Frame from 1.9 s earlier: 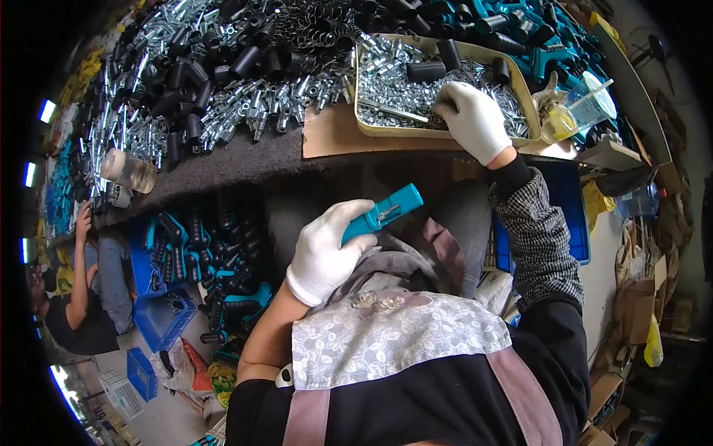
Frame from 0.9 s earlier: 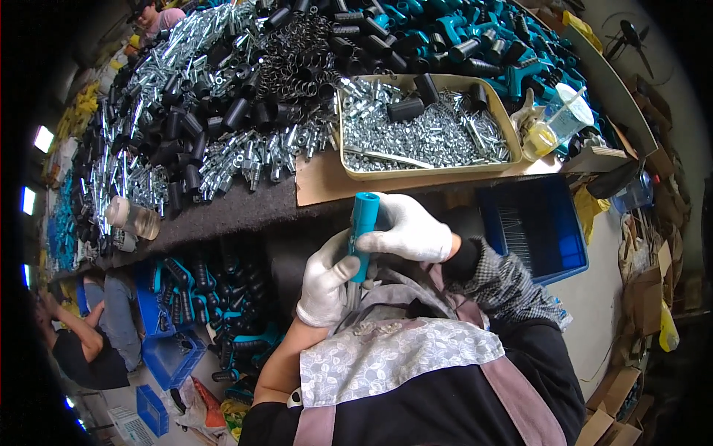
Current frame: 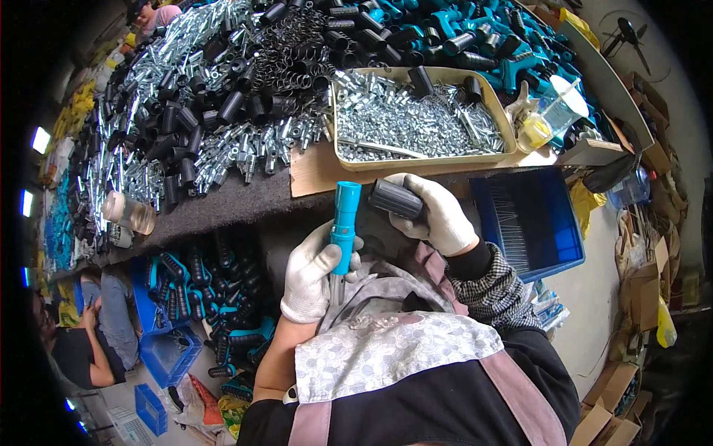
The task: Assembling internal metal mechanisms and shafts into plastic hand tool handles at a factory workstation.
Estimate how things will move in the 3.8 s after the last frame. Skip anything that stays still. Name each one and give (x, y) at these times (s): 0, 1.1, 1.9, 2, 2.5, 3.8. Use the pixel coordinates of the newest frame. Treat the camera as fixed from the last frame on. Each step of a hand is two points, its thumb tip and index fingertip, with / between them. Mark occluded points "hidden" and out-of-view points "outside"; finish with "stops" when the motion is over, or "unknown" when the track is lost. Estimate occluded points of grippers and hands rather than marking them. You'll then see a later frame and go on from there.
teal tube with metal mechanism: (343, 232) (369, 247) (363, 247) (356, 242) (354, 258) (356, 252)
black ribbed grip sleeve: (397, 200) (374, 241) (368, 242) (361, 238) (367, 247) (361, 246)
left hand: (336, 244)/(345, 222) (378, 263)/(372, 248) (371, 263)/(367, 251) (365, 260)/(366, 250) (378, 268)/(358, 241) (370, 268)/(351, 238)
right hand: (414, 172)/(385, 184) (440, 96)/(442, 97) (440, 91)/(450, 89) (443, 79)/(448, 77) (371, 215)/(376, 207) (450, 42)/(462, 29)

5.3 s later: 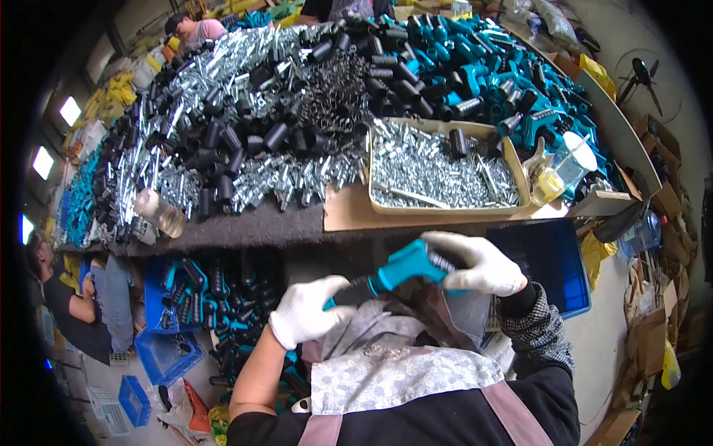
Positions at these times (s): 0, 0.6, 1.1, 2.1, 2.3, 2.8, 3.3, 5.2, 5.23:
teal tube with metal mechanism: (334, 300) (337, 337) (333, 292) (338, 321) (329, 298) (333, 303) (355, 286) (380, 302) (380, 302)
black ribbed grip sleeve: (353, 293) (360, 331) (356, 292) (360, 319) (337, 290) (336, 298) (386, 303) (406, 303) (406, 303)
teal and black pistol-grip handle: (417, 262) (419, 293) (422, 300) (406, 310) (368, 272) (370, 275) (420, 322) (448, 295) (448, 294)
left hand: (354, 313)/(346, 284) (355, 343)/(368, 325) (349, 305)/(350, 276) (351, 317)/(352, 305) (350, 304)/(345, 294) (361, 309)/(354, 300) (342, 264)/(340, 248) (343, 311)/(343, 284) (341, 311)/(342, 284)
right hand: (444, 287)/(425, 239) (408, 328)/(385, 322) (407, 307)/(386, 286) (414, 272)/(397, 261) (404, 291)/(386, 278) (408, 288)/(395, 277) (373, 296)/(366, 295) (381, 315)/(371, 297) (381, 314)/(371, 294)

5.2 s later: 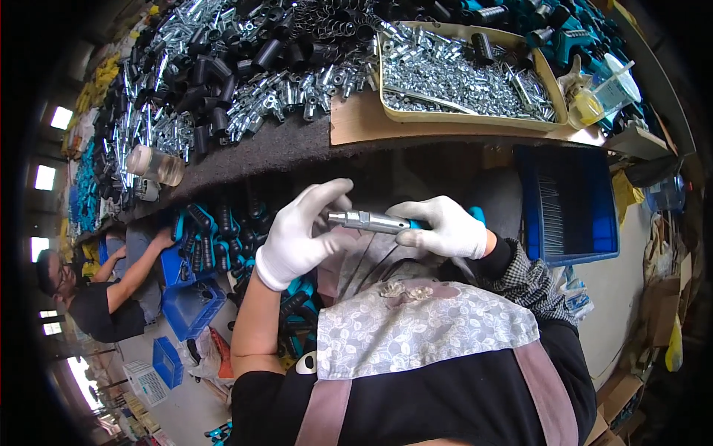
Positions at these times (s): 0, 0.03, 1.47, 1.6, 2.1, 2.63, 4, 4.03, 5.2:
teal tube with metal mechanism: (399, 225) (398, 226) (404, 226) (402, 225) (405, 224) (422, 251) hidden hidden hidden
teal and black pistol-grip handle: (477, 219) (477, 216) (494, 214) (494, 212) (491, 210) hidden (398, 232) (397, 234) hidden
left hand: (355, 238)/(354, 206) (353, 238)/(352, 206) (358, 235)/(365, 230) (357, 235)/(355, 215) (365, 230)/(366, 212) (373, 275)/(393, 264) (392, 251)/(392, 222) (391, 252)/(391, 223) (408, 225)/(403, 218)
right hand: (400, 241)/(388, 220) (400, 239)/(388, 216) (402, 240)/(395, 216) (403, 239)/(398, 215) (406, 240)/(397, 215) (422, 257)/(418, 268) (389, 196)/(386, 193) (387, 195)/(384, 192) (397, 195)/(399, 194)

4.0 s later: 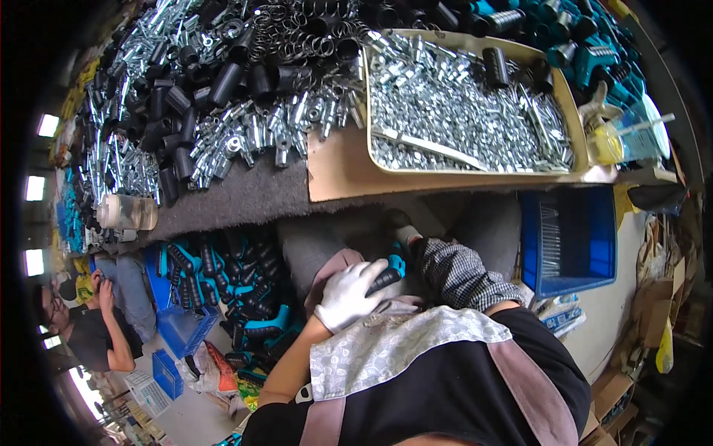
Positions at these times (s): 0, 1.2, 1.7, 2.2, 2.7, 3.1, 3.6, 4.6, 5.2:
teal and black pistol-grip handle: (389, 273) hidden hidden hidden hidden (399, 242) (399, 238) hidden (322, 255)
left hand: (382, 292)/(382, 262) (399, 252)/(394, 242) (401, 247)/(396, 238) (402, 245)/(398, 235) (402, 244)/(395, 232) (409, 250)/(399, 236) (392, 250)/(393, 237) (401, 244)/(395, 237) (327, 283)/(314, 246)
right hand: (376, 207)/(372, 203) (387, 217)/(389, 214) (390, 213)/(388, 208) (384, 211)/(382, 206) (384, 207)/(381, 203) (394, 192)/(395, 185) (385, 212)/(384, 204) (384, 216)/(383, 209) (434, 197)/(426, 189)

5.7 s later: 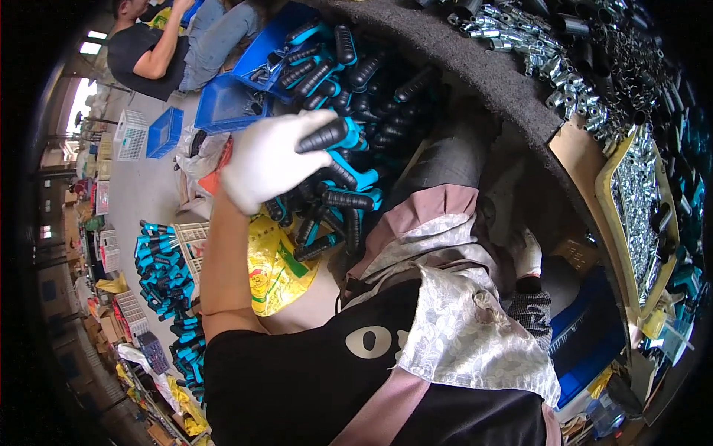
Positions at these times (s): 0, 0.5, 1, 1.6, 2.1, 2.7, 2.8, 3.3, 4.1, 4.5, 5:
teal and black pistol-grip handle: (332, 135) (352, 162) (332, 146) hidden hidden hidden hidden hidden hidden hidden hidden
slotted silver metal barrel: hidden hidden hidden hidden hidden hidden hidden (645, 51) (630, 233) (565, 216) (508, 232)
small silver metal nozzle: hidden hidden hidden hidden hidden hidden hidden hidden (558, 138) (535, 161) (504, 190)
left hand: (318, 159)/(328, 117) (340, 178)/(341, 149) (321, 154)/(333, 135) (528, 50)/(534, 42) outside outside outside unknown
right hand: (524, 231)/(517, 223) (517, 227)/(512, 222) (511, 225)/(505, 223) (573, 169)/(557, 152) (544, 112)/(537, 102) (528, 112)/(528, 101) (529, 110)/(528, 101) (570, 128)/(564, 108) (622, 229)/(629, 202) (557, 227)/(567, 182) (518, 238)/(520, 229)

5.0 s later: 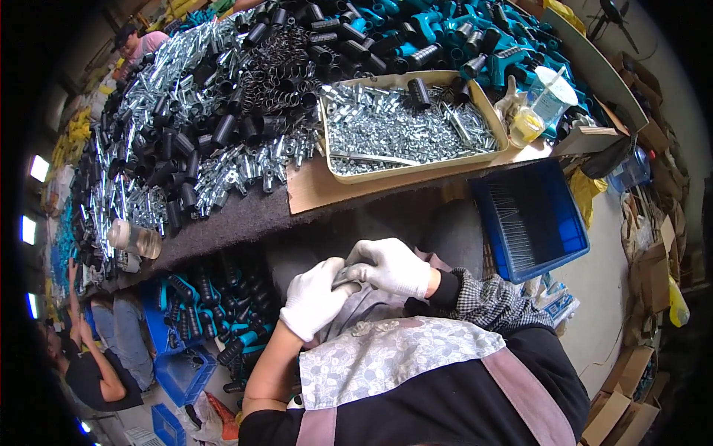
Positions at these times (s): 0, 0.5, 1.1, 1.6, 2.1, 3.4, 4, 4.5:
slotted silver metal barrel: (346, 278) (342, 289) (330, 281) (335, 258) (337, 234) (384, 275) stops
small silver metal nozzle: (306, 270) (317, 303) hidden hidden (309, 251) (358, 286) (365, 283) (365, 284)
left hand: (355, 288)/(343, 269) (333, 309)/(335, 278) (322, 290)/(313, 284) (325, 263)/(320, 254) (309, 247)/(314, 239) (374, 288)/(375, 272) (375, 283)/(376, 269) (375, 283)/(374, 270)
right hand: (352, 273)/(350, 265) (358, 279)/(354, 275) (341, 181)/(339, 172) (340, 75)/(337, 69) (410, 102)/(407, 86) (416, 264)/(408, 247) (499, 201)/(496, 196) (477, 176)/(474, 176)

